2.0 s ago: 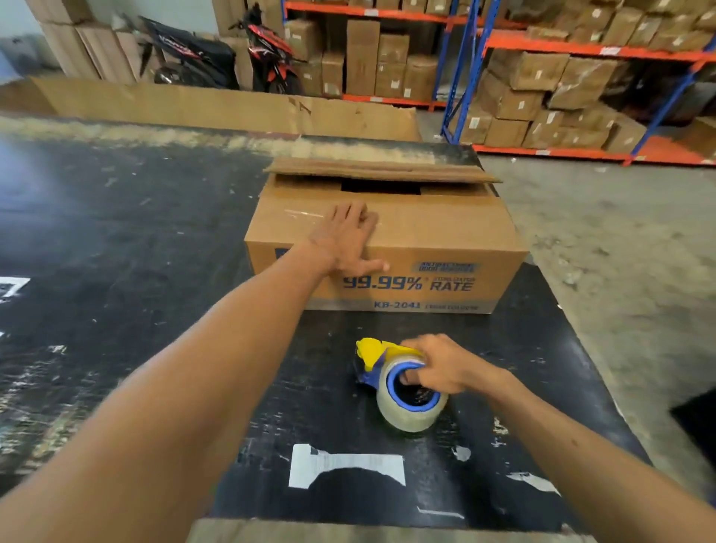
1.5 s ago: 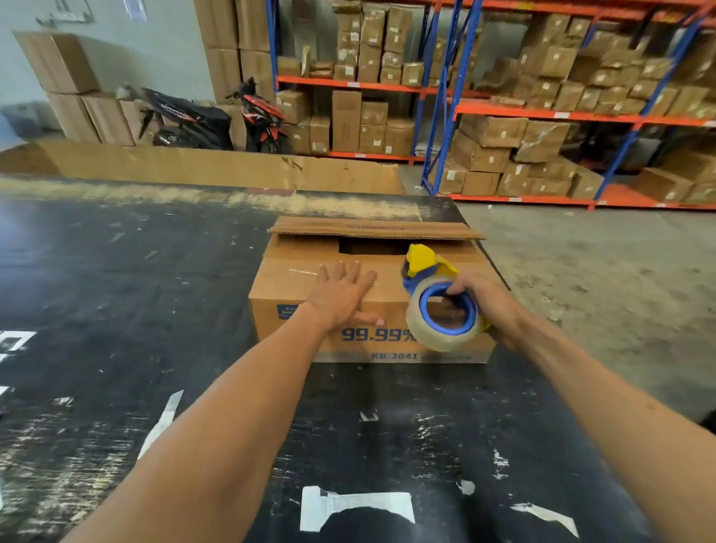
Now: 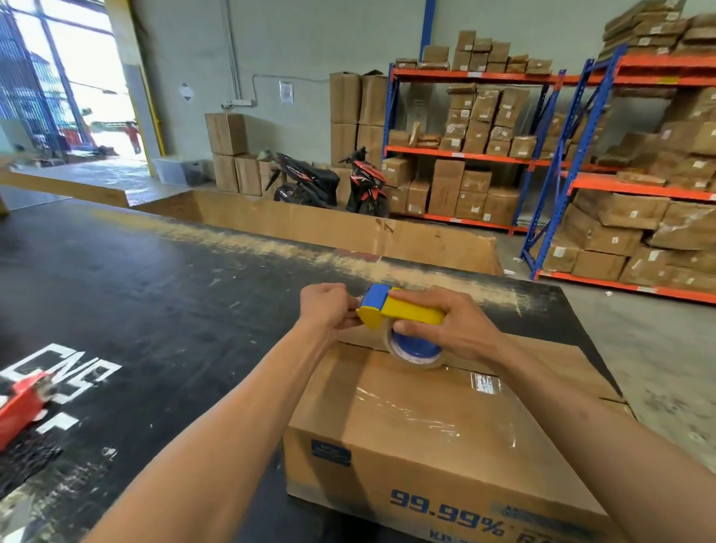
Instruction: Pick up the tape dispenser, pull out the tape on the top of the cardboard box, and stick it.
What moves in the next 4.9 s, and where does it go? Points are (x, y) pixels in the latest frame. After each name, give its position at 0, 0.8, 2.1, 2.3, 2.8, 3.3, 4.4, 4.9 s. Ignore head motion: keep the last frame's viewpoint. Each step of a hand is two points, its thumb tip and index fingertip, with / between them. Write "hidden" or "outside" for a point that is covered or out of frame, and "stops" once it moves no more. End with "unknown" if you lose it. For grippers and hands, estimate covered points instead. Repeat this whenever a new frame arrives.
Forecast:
yellow and blue tape dispenser: (403, 321) (397, 344) (407, 347) (459, 354) (461, 361) (480, 366) (557, 383) (585, 390)
left hand: (348, 307)/(354, 290) (310, 338)/(301, 321) (343, 336)/(337, 327) (344, 332)/(322, 318) (416, 384)/(397, 341) (422, 391)/(401, 344) (492, 408)/(469, 345) (497, 419)/(478, 363)
right hand: (396, 323)/(391, 288) (377, 339)/(365, 318) (381, 339)/(369, 326) (435, 347)/(418, 330) (435, 354)/(419, 339) (459, 362)/(437, 340) (537, 379)/(512, 359) (563, 388)/(531, 363)

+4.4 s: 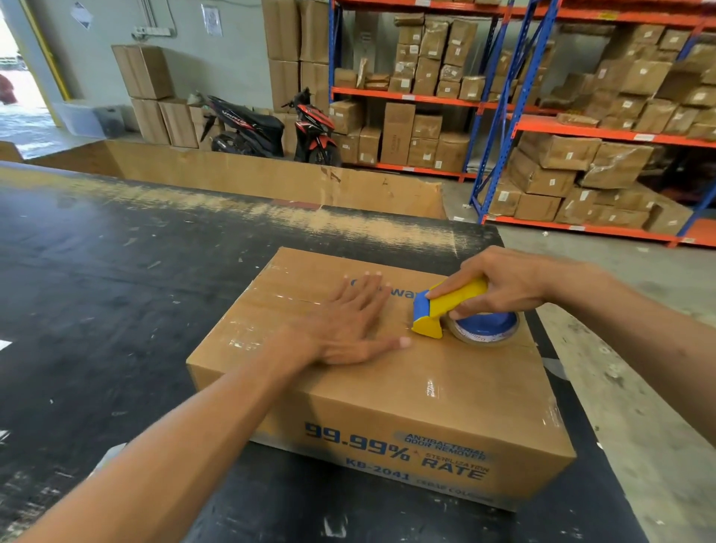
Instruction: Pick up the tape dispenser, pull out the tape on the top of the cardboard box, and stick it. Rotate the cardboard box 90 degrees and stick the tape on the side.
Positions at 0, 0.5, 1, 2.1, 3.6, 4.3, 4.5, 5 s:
brown Glodway cardboard box: (386, 372) (386, 372) (386, 372) (380, 366) (372, 342) stops
yellow and blue tape dispenser: (462, 310) (486, 314) (551, 334) (594, 351) (438, 490) (362, 499) (340, 512) (300, 518)
left hand: (406, 342)/(389, 284) (412, 351)/(400, 300) (517, 401)/(473, 311) (597, 410)/(509, 320) (379, 409)/(406, 345) (262, 387)/(298, 415) (260, 404)/(297, 420) (254, 446)/(262, 398)
right hand: (448, 309)/(426, 292) (470, 315)/(444, 295) (537, 336)/(507, 310) (589, 367)/(553, 337) (412, 498)/(381, 461) (362, 542)/(335, 460) outside/(310, 480) outside/(283, 469)

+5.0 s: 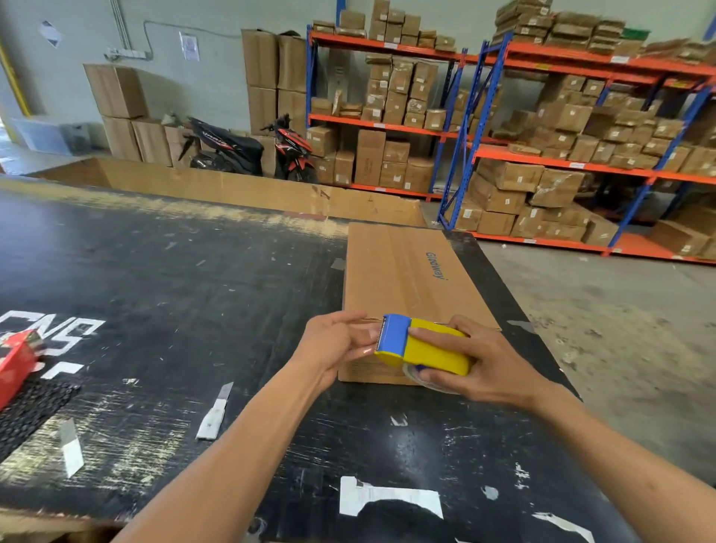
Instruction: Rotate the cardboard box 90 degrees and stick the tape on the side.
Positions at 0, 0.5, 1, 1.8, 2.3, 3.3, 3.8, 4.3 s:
yellow and blue tape dispenser: (425, 348) (433, 315) (422, 315) (420, 312) (467, 312) (465, 315) (498, 317) (501, 316)
left hand: (376, 336)/(368, 317) (349, 309)/(332, 289) (343, 311)/(323, 293) (383, 299)/(381, 290) (381, 302)/(378, 291) (413, 327)/(419, 298) (416, 331)/(419, 299) (440, 326)/(441, 295)
right hand: (424, 373)/(412, 328) (434, 333)/(409, 305) (419, 329)/(395, 307) (416, 327)/(393, 303) (467, 326)/(439, 303) (462, 328)/(436, 305) (503, 331)/(475, 312) (504, 331)/(477, 311)

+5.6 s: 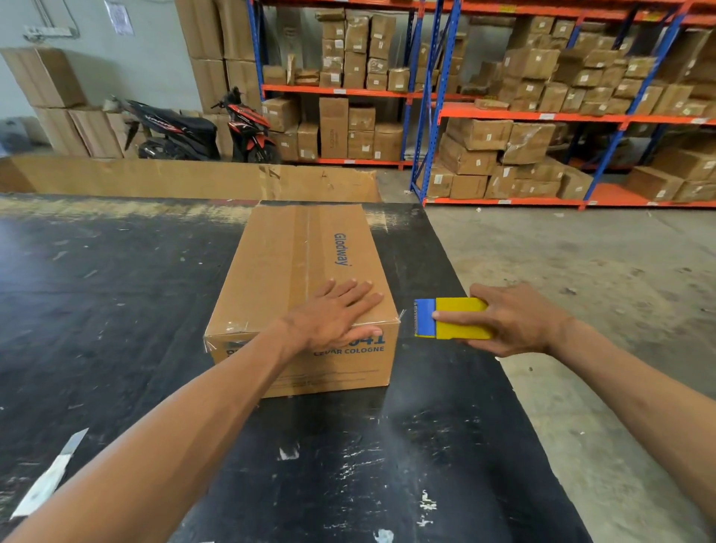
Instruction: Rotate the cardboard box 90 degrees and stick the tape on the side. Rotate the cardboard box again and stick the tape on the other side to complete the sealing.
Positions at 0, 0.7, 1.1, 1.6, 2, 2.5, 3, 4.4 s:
brown Glodway cardboard box: (308, 298) (308, 298) (301, 301) (298, 303) (285, 310) (273, 310) (268, 317) (319, 323)
yellow and blue tape dispenser: (455, 318) (433, 349) (437, 306) (399, 292) (400, 285) (418, 280) (408, 269) (370, 299)
left hand: (375, 330)/(379, 291) (406, 327)/(383, 286) (397, 310)/(379, 278) (333, 344)/(315, 283) (218, 335)/(248, 286) (364, 346)/(346, 287) (404, 320)/(352, 281) (309, 379)/(323, 312)
right hand: (466, 344)/(437, 312) (460, 384)/(432, 358) (436, 325)/(415, 303) (394, 310)/(376, 282) (385, 292)/(374, 265) (402, 273)/(403, 245) (394, 261)/(396, 232) (350, 295)/(355, 261)

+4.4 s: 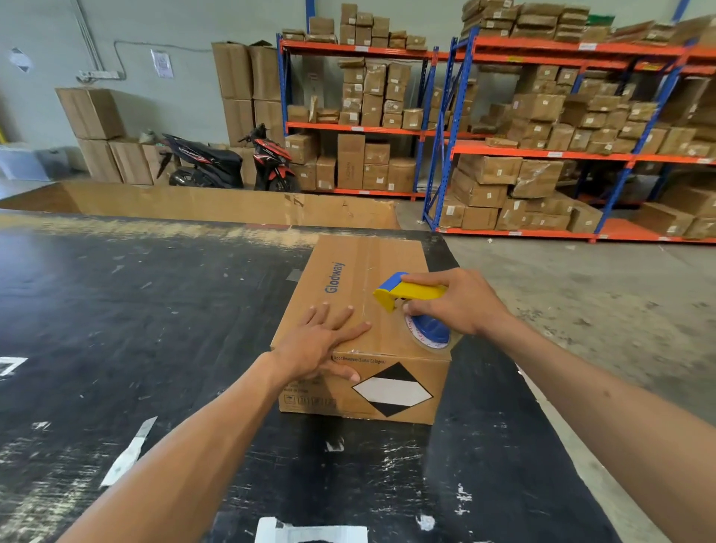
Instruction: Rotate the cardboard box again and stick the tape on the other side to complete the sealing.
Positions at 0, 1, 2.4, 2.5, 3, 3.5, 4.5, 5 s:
yellow and blue tape dispenser: (416, 305) (400, 305) (387, 351) (387, 351) (384, 351) (383, 347) (382, 347) (394, 347)
left hand: (358, 376)/(368, 319) (326, 273)/(353, 292) (274, 345)/(258, 328) (274, 346)/(258, 331) (264, 353)/(225, 341) (327, 344)/(337, 321) (346, 361)/(361, 325) (342, 359)/(358, 325)
right hand: (401, 300)/(403, 273) (398, 330)/(392, 283) (393, 377)/(369, 353) (392, 380)/(369, 353) (383, 375)/(357, 347) (381, 370)/(356, 344) (382, 366)/(356, 341) (388, 367)/(367, 337)

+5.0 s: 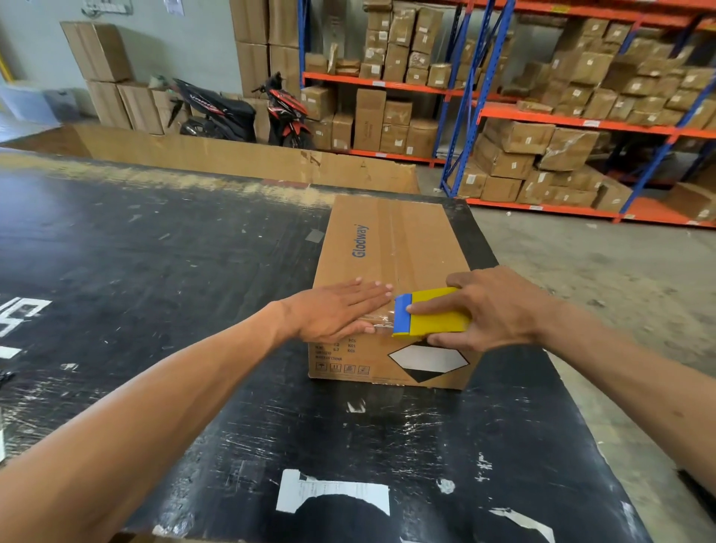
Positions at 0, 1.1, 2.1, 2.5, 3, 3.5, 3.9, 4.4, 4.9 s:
brown Glodway cardboard box: (392, 291) (392, 291) (392, 291) (392, 291) (392, 291) (392, 291) (392, 291) (380, 285) (377, 279)
yellow and blue tape dispenser: (434, 315) (483, 318) (503, 321) (543, 326) (537, 325) (539, 328) (550, 339) (509, 346) (485, 368)
left hand: (372, 324)/(389, 290) (400, 326)/(414, 288) (439, 326)/(454, 293) (435, 326)/(448, 295) (474, 329)/(481, 293) (462, 329)/(469, 295) (457, 329)/(467, 296) (476, 317)/(465, 286) (415, 336)/(418, 281)
right hand: (428, 335)/(404, 303) (490, 341)/(457, 311) (512, 341)/(479, 315) (551, 351)/(516, 315) (547, 347)/(513, 319) (554, 360)/(520, 327) (563, 372)/(537, 345) (506, 365)/(481, 336) (474, 370)/(458, 340)

